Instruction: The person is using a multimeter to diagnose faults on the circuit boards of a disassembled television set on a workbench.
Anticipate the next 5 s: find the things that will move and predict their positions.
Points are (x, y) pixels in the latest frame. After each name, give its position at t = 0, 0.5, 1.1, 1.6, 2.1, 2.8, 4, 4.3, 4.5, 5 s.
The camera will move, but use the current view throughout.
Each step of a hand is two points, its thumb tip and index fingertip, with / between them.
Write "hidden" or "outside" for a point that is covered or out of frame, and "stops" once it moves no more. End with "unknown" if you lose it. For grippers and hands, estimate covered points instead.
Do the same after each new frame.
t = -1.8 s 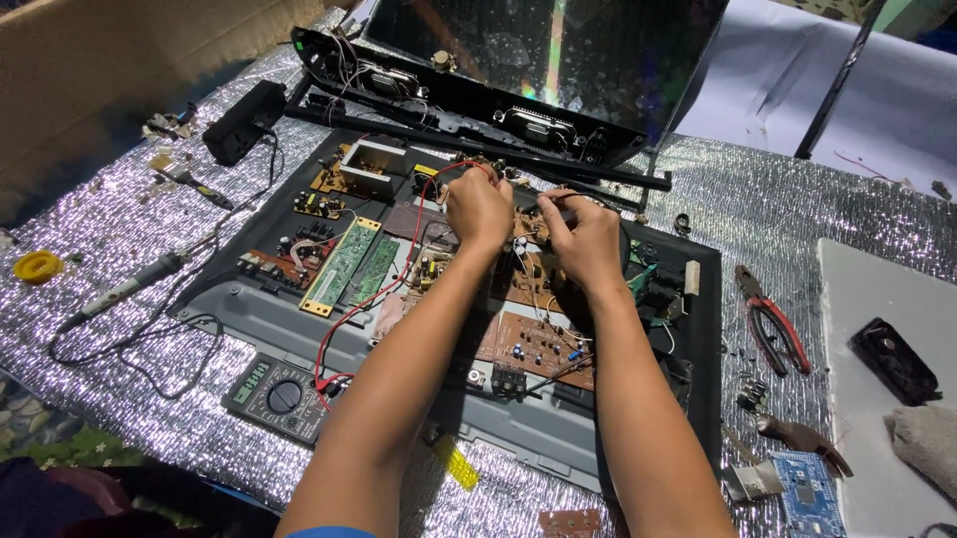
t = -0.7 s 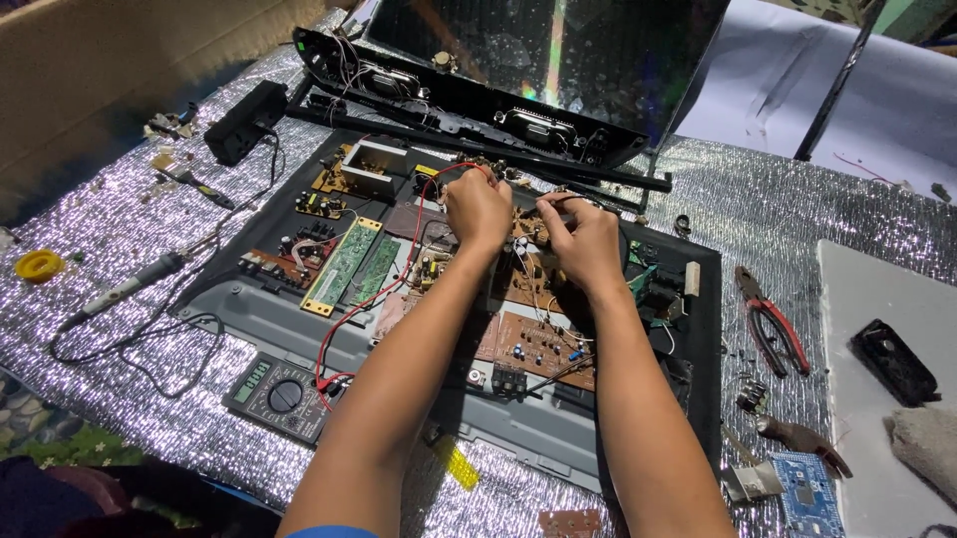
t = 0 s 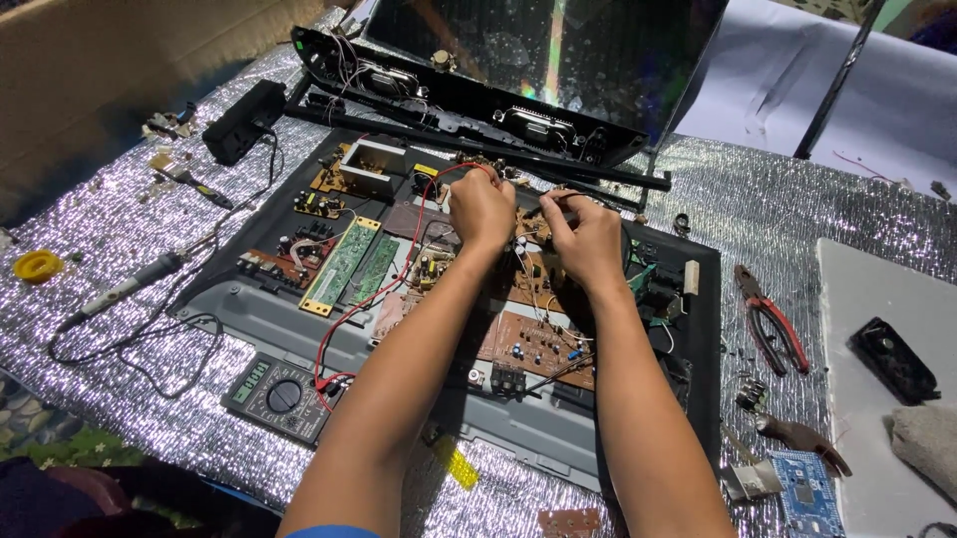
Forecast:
red multimeter probe: (493, 178) (495, 178) (476, 158) (476, 161) (477, 161) (478, 161) (490, 162) stops
black multimeter probe: (540, 206) (540, 206) (533, 203) (527, 186) (518, 182) (519, 183) (523, 190) stops
left hand: (505, 191)/(507, 198) (505, 191)/(508, 199) (485, 176)/(488, 180) (485, 173)/(486, 177) (484, 177)/(488, 180) (485, 177)/(488, 179) (495, 177)/(499, 182) stops
right hand: (544, 201)/(543, 207) (542, 202)/(543, 212) (539, 198)/(540, 206) (532, 183)/(533, 185) (521, 188)/(521, 190) (520, 185)/(521, 187) (525, 182)/(528, 184) stops

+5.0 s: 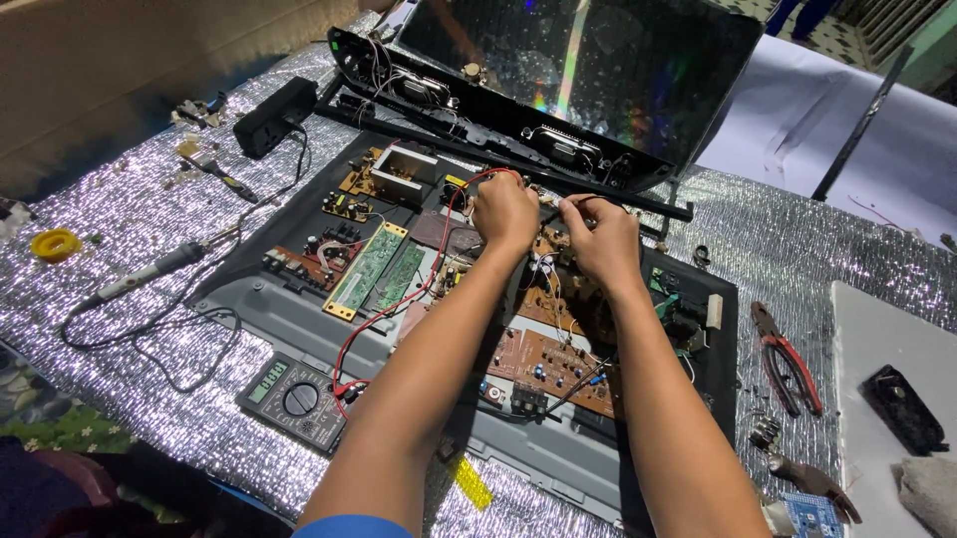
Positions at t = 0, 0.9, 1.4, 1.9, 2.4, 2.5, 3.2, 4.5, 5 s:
red multimeter probe: (520, 179) (515, 178) (515, 178) (511, 170) (507, 173) stops
left hand: (526, 197)/(528, 203) (520, 197)/(522, 202) (521, 196)/(523, 200) (516, 190)/(521, 193) (514, 190)/(517, 194) (511, 192)/(515, 195) stops

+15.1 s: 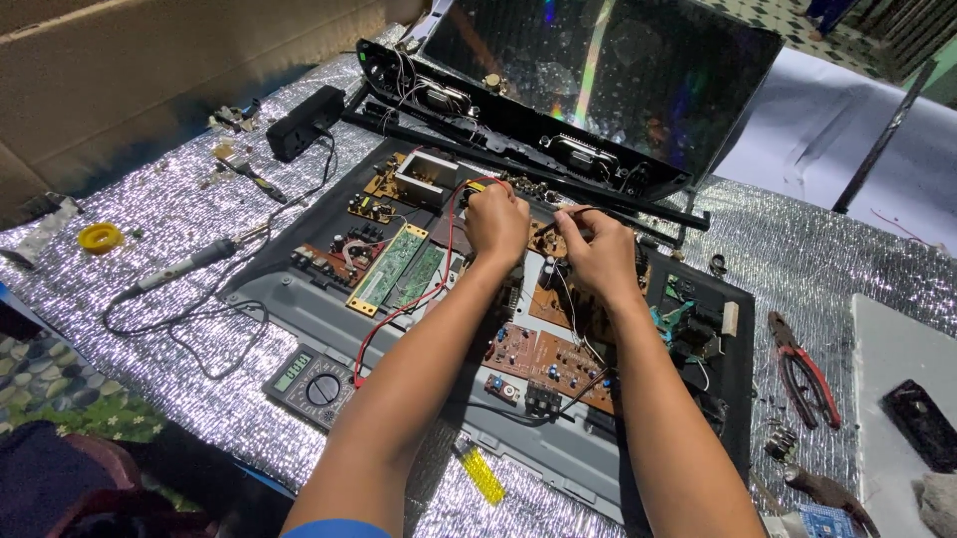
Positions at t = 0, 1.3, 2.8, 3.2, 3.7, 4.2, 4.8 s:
red multimeter probe: (510, 191) (522, 189) (550, 201) (571, 214) (583, 207) (542, 204) (520, 315)
black multimeter probe: (550, 224) (574, 213) (630, 251) (628, 260) (637, 259) (641, 253) (626, 262)
left hand: (518, 208)/(519, 218) (526, 204)/(529, 210) (559, 212)/(557, 224) (577, 222)/(577, 232) (589, 212)/(586, 220) (556, 210)/(554, 224) (517, 259)/(536, 265)
right hand: (556, 218)/(555, 217) (580, 211)/(581, 215) (642, 240)/(638, 250) (638, 250)/(636, 252) (644, 250)/(644, 253) (650, 245)/(650, 249) (643, 246)/(625, 251)

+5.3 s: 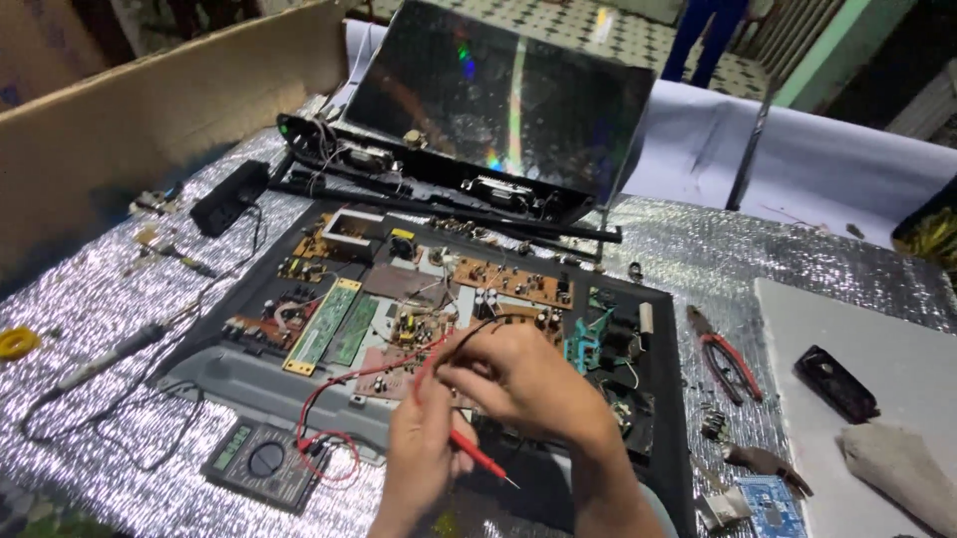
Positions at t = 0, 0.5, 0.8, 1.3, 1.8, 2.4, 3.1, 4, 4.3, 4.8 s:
red multimeter probe: (476, 454) (428, 461) (425, 495) (438, 519) (442, 516) (440, 519) stops
black multimeter probe: (449, 354) (392, 401) hidden hidden hidden hidden hidden hidden hidden hidden
left hand: (439, 379)/(473, 372) (376, 403)/(416, 420) (369, 448)/(402, 461) (403, 472)/(430, 486) (405, 469)/(427, 480) (403, 470)/(427, 483) stops
right hand: (439, 378)/(426, 367) (428, 422)/(410, 380) (525, 284)/(510, 267) (481, 236)/(487, 231) (509, 248)/(509, 259) (512, 276)/(526, 282) (529, 277)/(530, 282) (505, 273)/(512, 276) stops

